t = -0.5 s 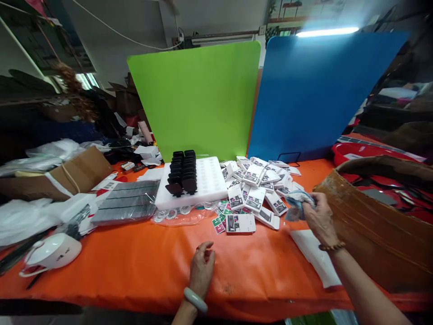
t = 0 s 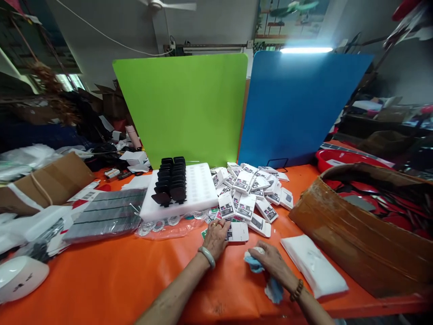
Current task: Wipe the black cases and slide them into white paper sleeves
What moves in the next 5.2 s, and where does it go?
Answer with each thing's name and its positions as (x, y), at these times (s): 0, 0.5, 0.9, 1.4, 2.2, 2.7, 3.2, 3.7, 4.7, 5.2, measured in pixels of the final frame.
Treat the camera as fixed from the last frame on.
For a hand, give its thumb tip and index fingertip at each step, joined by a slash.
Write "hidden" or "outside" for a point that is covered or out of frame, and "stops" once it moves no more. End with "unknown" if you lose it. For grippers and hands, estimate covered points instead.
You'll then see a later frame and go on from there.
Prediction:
blue and white cloth: (262, 273) (260, 227) (261, 249) (228, 230) (178, 202) (215, 222) (230, 280) (237, 274) (222, 253) (250, 298)
stack of white printed paper sleeves: (235, 232) (250, 198) (245, 187) (241, 179) stops
black hinged case: (178, 194) (178, 194) (178, 194) (178, 194) (173, 197) (196, 228) (207, 273) (213, 282) (220, 295) (224, 295)
left hand: (225, 239)/(233, 223) (240, 204)/(244, 190) (237, 195)/(239, 182) (210, 215)/(207, 203) (175, 226)/(178, 208) (176, 228)/(189, 227) (207, 275)/(214, 278) (211, 274)/(217, 273) (205, 272)/(222, 288) (211, 271)/(234, 293)
right hand: (250, 248)/(256, 256) (256, 211)/(254, 210) (253, 225)/(255, 224) unknown

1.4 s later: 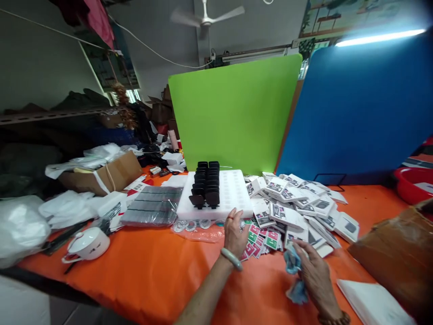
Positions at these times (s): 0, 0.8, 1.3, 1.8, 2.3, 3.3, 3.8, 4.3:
blue and white cloth: (266, 246) (215, 205) (260, 237) (276, 310) (286, 306) (264, 273) outside (257, 323)
black hinged case: (212, 199) (208, 199) (234, 238) (245, 291) (252, 305) (261, 324) outside outside
left hand: (246, 225)/(242, 211) (207, 228)/(211, 210) (211, 231)/(223, 233) (245, 292)/(253, 298) (250, 293)/(255, 293) (241, 288)/(261, 313) (248, 289)/(275, 324) (234, 285)/(244, 298)

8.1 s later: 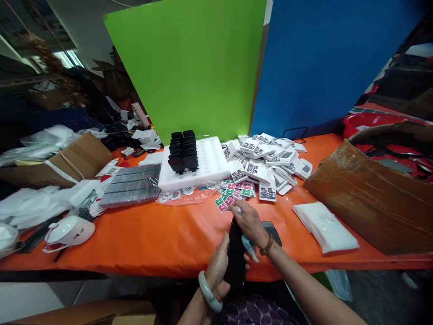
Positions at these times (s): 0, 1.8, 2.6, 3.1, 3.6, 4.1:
blue and white cloth: (248, 245) (278, 258) hidden hidden (224, 250) (201, 246)
black hinged case: (235, 253) (249, 243) stops
black hinged case: (176, 165) (176, 165) (176, 165) (165, 167) (201, 213) (219, 228)
left hand: (227, 231)/(245, 242) (179, 193)/(173, 194) (176, 167)/(173, 171) (157, 158)/(158, 165) (195, 202)/(200, 207) (210, 232)/(215, 228)
right hand: (230, 209)/(231, 215) (249, 228)/(248, 226) (202, 179)/(198, 172) (203, 184)/(198, 173) (207, 220)/(212, 217) (204, 245)/(199, 238)

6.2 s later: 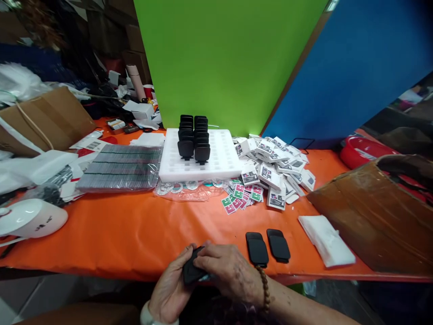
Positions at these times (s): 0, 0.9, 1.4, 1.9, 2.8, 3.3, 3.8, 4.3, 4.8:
blue and white cloth: hidden (269, 268) (222, 178) (219, 179) (243, 242) (238, 245) (250, 259) (256, 236) (256, 241)
black hinged case: (195, 267) (241, 249) stops
black hinged case: (202, 154) (202, 154) (201, 154) (202, 155) (223, 236) (223, 246) (238, 262) (240, 263) (216, 275)
left hand: (193, 248)/(195, 244) (238, 254)/(231, 241) (205, 192)/(201, 176) (197, 192)/(198, 172) (213, 224)/(223, 224) (218, 237)/(221, 236) (221, 240)/(233, 234) (217, 242)/(241, 252) (204, 242)/(210, 253)
right hand: (201, 273)/(193, 270) (239, 236)/(237, 232) (207, 153)/(206, 149) (206, 154)/(204, 151) (230, 215)/(229, 213) (228, 243)/(223, 237) (224, 211)/(219, 215) (240, 200)/(244, 216) (213, 288)/(211, 278)

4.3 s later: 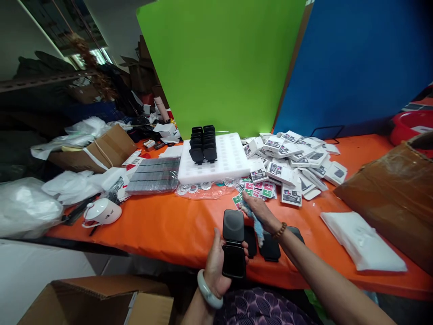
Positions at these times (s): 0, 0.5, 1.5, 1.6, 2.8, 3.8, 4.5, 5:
blue and white cloth: (256, 226) (258, 231) (261, 240) (250, 217) (245, 198) (220, 235) (256, 236) (232, 235)
black hinged case: (233, 244) (213, 250) (223, 238) (226, 234) stops
black hinged case: (210, 155) (210, 155) (210, 155) (210, 155) (221, 205) (231, 218) (246, 242) (234, 249)
left hand: (220, 230)/(240, 238) (211, 230)/(215, 239) (221, 240)/(216, 237) (217, 229)/(213, 226) (211, 194)/(230, 198) (223, 222)/(236, 222) (233, 227)/(250, 241) (226, 227)/(233, 230)
right hand: (239, 193)/(246, 208) (212, 262)/(212, 256) (233, 224)/(236, 220) (227, 199)/(230, 200) (226, 185)/(230, 185) (224, 238)/(217, 224) (243, 200)/(242, 206) (233, 247)/(232, 243)

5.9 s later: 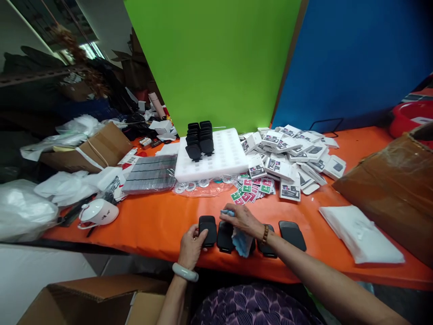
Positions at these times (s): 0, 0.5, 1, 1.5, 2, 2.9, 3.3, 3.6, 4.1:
blue and white cloth: (242, 240) (266, 268) (291, 257) (314, 257) (290, 223) (203, 158) (201, 154) (196, 157) (217, 183)
black hinged case: (292, 236) (292, 236) (292, 236) (304, 235) (297, 235) stops
black hinged case: (225, 237) (232, 235) (246, 237) stops
black hinged case: (207, 230) (216, 230) (229, 234) (228, 231) (224, 230) (217, 230) stops
black hinged case: (194, 152) (194, 152) (194, 152) (194, 152) (194, 152) (195, 150) (196, 146) (192, 146) (202, 190)
left hand: (209, 229)/(206, 226) (220, 236)/(207, 220) (233, 239)/(218, 224) (250, 258)/(244, 226) (253, 261)/(243, 224) (210, 222)/(205, 211) (201, 198)/(193, 185) (202, 189)/(192, 175) (190, 188)/(207, 190)
right hand: (222, 217)/(225, 218) (239, 253)/(230, 232) (268, 236)/(260, 226) (301, 251)/(288, 228) (269, 203)/(264, 199) (196, 144)/(195, 144) (197, 140)/(196, 140) (191, 139)/(191, 139) (202, 167)/(207, 166)

